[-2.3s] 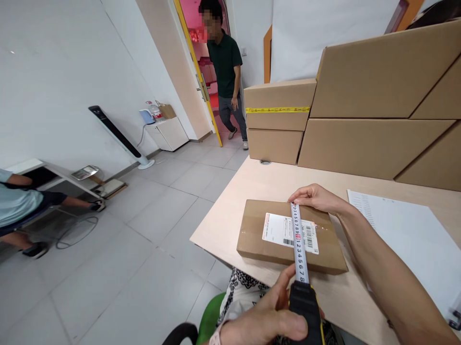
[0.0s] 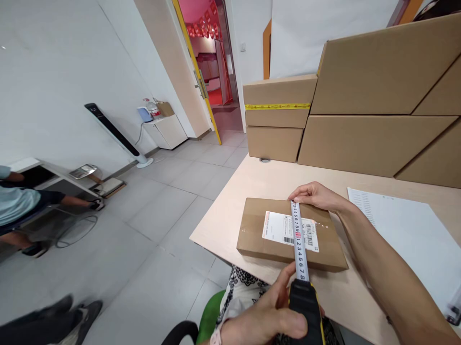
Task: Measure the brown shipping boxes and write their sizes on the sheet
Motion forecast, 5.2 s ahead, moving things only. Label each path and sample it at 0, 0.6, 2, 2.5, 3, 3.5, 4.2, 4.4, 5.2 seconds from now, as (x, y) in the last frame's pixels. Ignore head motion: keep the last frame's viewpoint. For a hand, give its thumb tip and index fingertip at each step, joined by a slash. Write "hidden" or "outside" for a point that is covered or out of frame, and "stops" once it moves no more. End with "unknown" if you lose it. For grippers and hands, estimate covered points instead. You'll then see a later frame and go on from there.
small brown shipping box with white label: (290, 234) (290, 234) (297, 195) (301, 196) stops
yellow and black tape measure: (305, 310) (215, 281) (262, 284) (266, 266) (269, 250) (263, 246) (259, 242) stops
left hand: (308, 337)/(309, 265) (197, 311)/(207, 237) (253, 300)/(275, 236) (262, 254)/(287, 230) (264, 224)/(289, 226) (261, 221)/(284, 222) (252, 210)/(282, 227) (253, 211)/(282, 228) (253, 214)/(283, 231)
right hand: (291, 200)/(289, 202) (343, 196)/(330, 187) (318, 214)/(340, 189) (336, 203)/(345, 179) (342, 167)/(319, 171) (324, 165)/(306, 170) (316, 167)/(304, 173) stops

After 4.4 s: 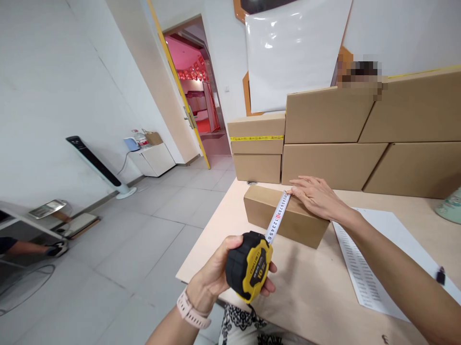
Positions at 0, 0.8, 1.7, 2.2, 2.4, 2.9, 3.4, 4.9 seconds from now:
yellow and black tape measure: (249, 267) (249, 269) (249, 286) (251, 294) (255, 278) (254, 267) (249, 266) (249, 266)
black and clear pen: (440, 276) (440, 276) (440, 276) (440, 276) (440, 276) (440, 276) (440, 276) outside
left hand: (241, 237)/(270, 250) (241, 239)/(270, 253) (246, 272)/(269, 242) (240, 329)/(268, 265) (246, 306)/(268, 268) (256, 289)/(266, 245) (246, 190)/(254, 188) outside/(397, 325)
right hand: (293, 189)/(286, 193) (294, 189)/(285, 194) (299, 187)/(291, 188) (332, 284)/(328, 285) (311, 277)/(307, 278) (341, 241)/(340, 229) (340, 212)/(328, 197) (455, 298)/(450, 287)

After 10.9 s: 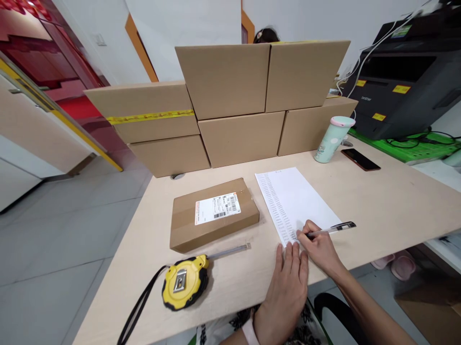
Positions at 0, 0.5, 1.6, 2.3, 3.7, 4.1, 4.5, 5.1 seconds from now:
yellow and black tape measure: (185, 282) (185, 282) (185, 282) (185, 282) (188, 283) (160, 276) (176, 224) (153, 218)
black and clear pen: (327, 230) (332, 228) (329, 228) (340, 233) (324, 216) stops
left hand: (304, 277)/(305, 252) (303, 278)/(305, 252) (303, 277)/(305, 252) (303, 278)/(305, 252) (197, 314)/(181, 269) (143, 307)/(143, 261) (166, 216)/(173, 210) (152, 205)/(158, 203)
right hand: (298, 230)/(307, 240) (300, 229)/(310, 238) (299, 229)/(309, 239) (304, 223)/(306, 227) (249, 266)/(234, 262) (245, 256)/(233, 240) (245, 220)/(238, 203) (254, 195)/(250, 190)

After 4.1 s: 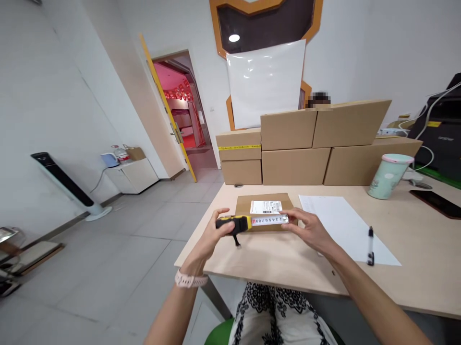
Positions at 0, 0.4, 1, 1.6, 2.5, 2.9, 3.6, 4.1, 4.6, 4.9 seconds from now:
yellow and black tape measure: (233, 224) (244, 203) (229, 200) (223, 202) (224, 206) stops
left hand: (234, 222)/(229, 212) (243, 193)/(244, 194) (233, 190)/(234, 192) (224, 192)/(225, 199) (221, 194)/(223, 202) stops
right hand: (283, 225)/(277, 215) (287, 204)/(283, 197) (295, 200)/(293, 198) (288, 203)/(288, 202) (291, 203)/(291, 203) (293, 207)/(293, 208) stops

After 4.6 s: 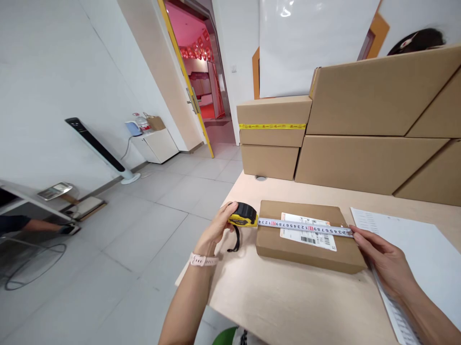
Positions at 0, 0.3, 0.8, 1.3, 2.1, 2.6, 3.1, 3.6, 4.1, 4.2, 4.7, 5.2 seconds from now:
yellow and black tape measure: (243, 216) (244, 215) (244, 227) (320, 332) (319, 327) (323, 342) outside outside outside outside (253, 312) (244, 257)
left hand: (239, 202)/(239, 213) (239, 203)/(239, 213) (238, 223)/(240, 220) unknown
right hand: (354, 234)/(350, 228) (354, 234)/(351, 228) (370, 229)/(369, 223) (324, 204)/(320, 201) (304, 207)/(303, 208) (305, 207)/(304, 209) (305, 208)/(304, 209) (305, 208)/(304, 209) (305, 208)/(305, 210) (304, 208)/(304, 209) (405, 202)/(378, 196) (357, 286)/(347, 256)

